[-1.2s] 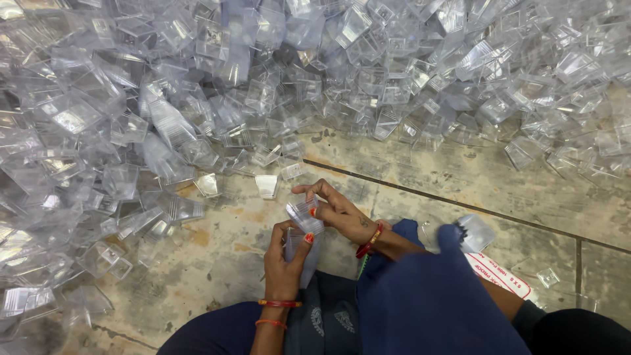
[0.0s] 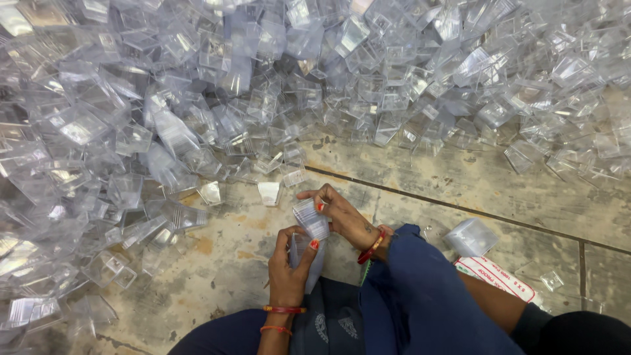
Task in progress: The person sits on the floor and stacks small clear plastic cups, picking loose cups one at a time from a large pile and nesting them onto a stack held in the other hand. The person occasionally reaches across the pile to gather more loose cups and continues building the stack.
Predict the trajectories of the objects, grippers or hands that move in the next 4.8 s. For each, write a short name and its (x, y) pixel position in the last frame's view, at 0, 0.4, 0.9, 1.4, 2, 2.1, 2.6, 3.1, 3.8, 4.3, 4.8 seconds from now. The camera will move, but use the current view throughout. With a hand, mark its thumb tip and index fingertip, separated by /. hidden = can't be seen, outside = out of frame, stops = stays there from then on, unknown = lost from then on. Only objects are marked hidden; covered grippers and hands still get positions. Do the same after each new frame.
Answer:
stack of clear plastic cups: (306, 260) (294, 251) (298, 255) (284, 255) (293, 250) (294, 252) (293, 250) (287, 257) (286, 260) (295, 256) (265, 254)
small clear plastic cup: (294, 178) (294, 178) (300, 224) hidden hidden hidden hidden hidden hidden hidden hidden
small shiny clear plastic cup: (268, 192) (268, 192) (268, 192) (277, 190) (307, 207) (307, 209) (311, 192) (471, 238) hidden hidden hidden
small clear plastic cup: hidden hidden hidden hidden (292, 157) (292, 157) (292, 157) (292, 157) (280, 162) (296, 226) hidden
left hand: (315, 244)/(303, 232) (294, 235)/(277, 211) (303, 238)/(279, 213) (283, 237)/(265, 219) (295, 236)/(276, 216) (296, 237)/(277, 217) (295, 238)/(275, 219) (292, 241)/(276, 220) (288, 246)/(269, 225) (299, 244)/(279, 217) (234, 247)/(260, 225)
right hand: (320, 201)/(317, 205) (305, 213)/(301, 205) (302, 209)/(300, 212) (283, 190)/(287, 194) (310, 193)/(312, 191) (307, 202)/(313, 195) (320, 205)/(311, 174) (484, 248)/(499, 211) (274, 169)/(288, 172) (308, 219)/(306, 225) (331, 254)/(324, 251)

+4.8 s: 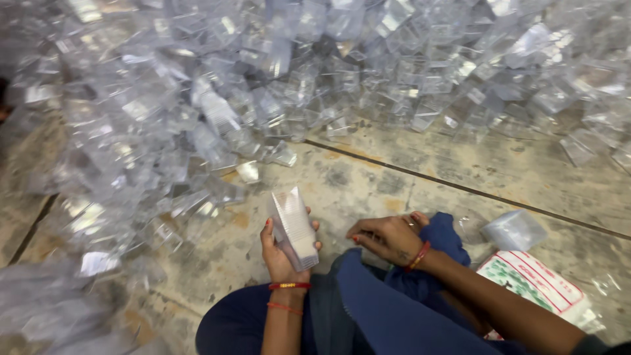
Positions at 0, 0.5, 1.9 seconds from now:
stack of clear plastic cups: (295, 231) outside hidden
left hand: (267, 222)/(291, 204) outside unknown
right hand: (359, 236)/(352, 233) (370, 210)/(363, 206) (364, 233)/(358, 230)

